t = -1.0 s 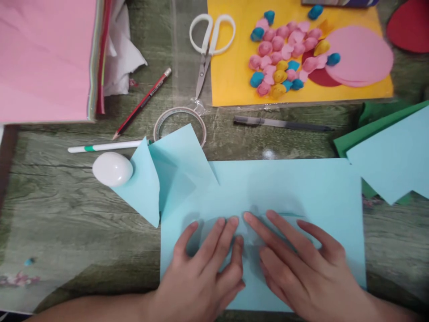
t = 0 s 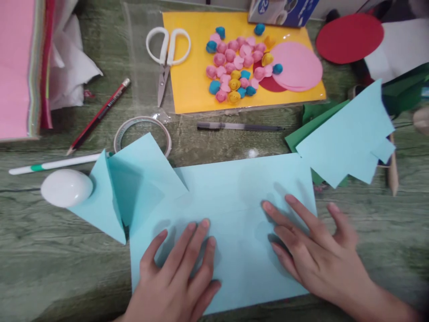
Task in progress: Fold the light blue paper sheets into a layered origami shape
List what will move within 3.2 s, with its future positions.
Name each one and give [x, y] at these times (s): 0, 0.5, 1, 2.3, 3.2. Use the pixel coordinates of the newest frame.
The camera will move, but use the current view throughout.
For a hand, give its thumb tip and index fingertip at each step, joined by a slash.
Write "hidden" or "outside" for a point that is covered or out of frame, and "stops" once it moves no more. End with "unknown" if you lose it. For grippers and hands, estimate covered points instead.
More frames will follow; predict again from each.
small light blue paper sheet: [227, 233] [228, 229] [224, 236] [254, 236] [236, 241]
left hand: [220, 276]/[213, 246] [219, 278]/[213, 246] [217, 280]/[213, 242] [255, 260]/[255, 238] [242, 276]/[229, 239]
right hand: [275, 237]/[274, 239] [274, 237]/[271, 232] [251, 258]/[245, 247] [263, 233]/[260, 217] [253, 229]/[259, 212]

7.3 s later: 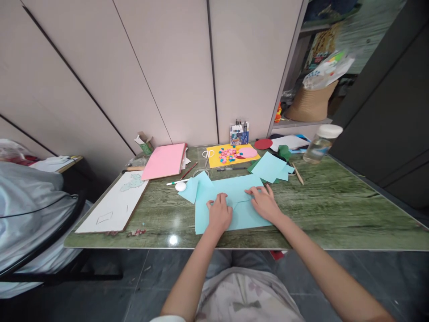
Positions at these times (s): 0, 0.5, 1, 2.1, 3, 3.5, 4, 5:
small light blue paper sheet: [237, 205] [234, 203] [227, 185] [231, 163] [228, 163] [231, 168] [230, 163] [231, 168]
right hand: [246, 198]/[246, 190] [246, 201]/[242, 194] [239, 168]/[233, 168] [232, 149]/[230, 148] [231, 150]/[231, 155] [233, 150]/[235, 156] [235, 147]/[240, 154] [231, 155]/[232, 159]

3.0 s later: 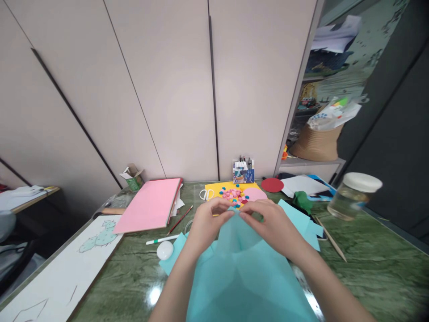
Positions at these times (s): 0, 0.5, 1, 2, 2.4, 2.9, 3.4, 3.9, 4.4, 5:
small light blue paper sheet: [237, 234] [241, 245] [241, 238] [242, 244] [244, 249] [253, 244] [252, 240] [246, 236] [243, 238] [233, 231]
left hand: [234, 213]/[232, 205] [237, 220]/[242, 219] [237, 233]/[243, 209] [238, 220]/[237, 222] [239, 223]/[239, 226] [221, 218]/[222, 219] [236, 214]/[235, 217] [238, 218]/[239, 221] [232, 214]/[233, 218] [221, 210]/[221, 214]
right hand: [241, 213]/[240, 218] [244, 212]/[247, 220] [247, 211]/[255, 222] [241, 219]/[242, 225] [242, 221]/[242, 227] [250, 215]/[252, 222] [247, 214]/[248, 220] [244, 215]/[240, 219] [251, 215]/[250, 220] [255, 207]/[253, 209]

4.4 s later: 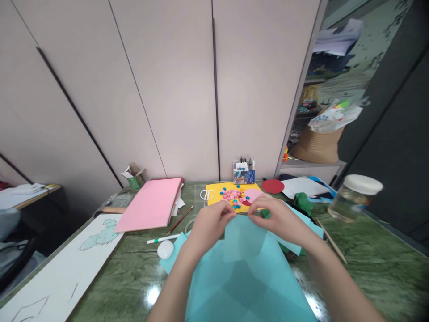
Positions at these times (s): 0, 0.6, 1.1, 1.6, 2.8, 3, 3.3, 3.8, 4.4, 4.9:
small light blue paper sheet: [244, 238] [234, 231] [240, 231] [243, 242] [249, 231] [244, 232] [246, 236] [245, 238] [241, 230] [250, 244]
left hand: [234, 214]/[234, 218] [223, 210]/[222, 214] [227, 213]/[227, 216] [238, 226]/[244, 230] [210, 208]/[214, 213] [228, 213]/[228, 211] [236, 220]/[235, 225] [239, 222]/[238, 227] [230, 217]/[227, 222] [238, 224]/[241, 213]
right hand: [252, 215]/[251, 221] [257, 208]/[254, 209] [253, 212]/[255, 218] [245, 221]/[249, 229] [262, 210]/[262, 215] [258, 211]/[259, 217] [254, 215]/[250, 216] [253, 220]/[251, 223] [269, 204]/[270, 210] [241, 238]/[227, 220]

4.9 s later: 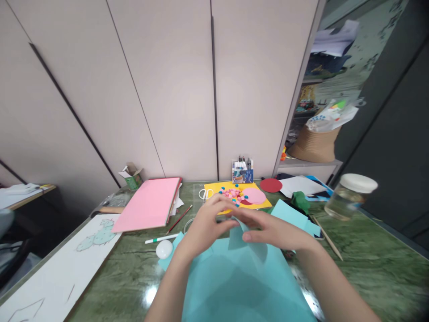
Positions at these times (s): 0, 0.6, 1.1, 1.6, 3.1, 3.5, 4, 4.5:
small light blue paper sheet: [249, 243] [240, 226] [234, 234] [238, 245] [239, 260] [242, 260] [237, 247] [238, 245]
left hand: [237, 223]/[240, 212] [230, 217]/[237, 208] [221, 219]/[230, 220] [232, 220]/[234, 227] [236, 229]/[232, 241] [238, 226]/[235, 238] [235, 221]/[225, 231] [234, 220]/[223, 230]
right hand: [240, 237]/[226, 219] [236, 221]/[233, 205] [238, 215]/[239, 218] [239, 218]/[241, 222] [243, 227]/[243, 231] [242, 223]/[245, 229] [241, 209]/[246, 218] [243, 206]/[249, 215]

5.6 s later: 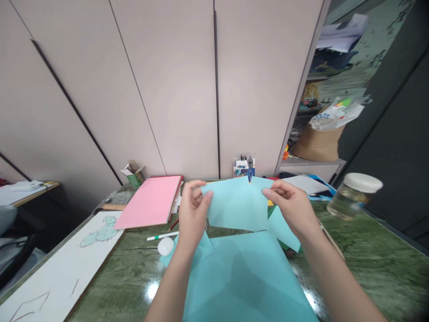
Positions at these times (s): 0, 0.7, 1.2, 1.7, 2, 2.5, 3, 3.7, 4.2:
small light blue paper sheet: [238, 204] [235, 203] [236, 201] [236, 201] [236, 200] [235, 198] [228, 196] [231, 195] [233, 195]
left hand: [211, 192]/[207, 187] [223, 202]/[227, 192] [223, 202]/[225, 189] [223, 202]/[225, 188] [223, 202]/[224, 186] [223, 201]/[224, 186] [224, 205]/[223, 185] stops
right hand: [263, 190]/[268, 193] [263, 188]/[266, 193] [265, 188]/[269, 192] [265, 188]/[269, 193] [264, 187]/[268, 193] [266, 186]/[269, 192] [256, 193]/[247, 193] [260, 192]/[261, 202] [262, 190]/[262, 201]

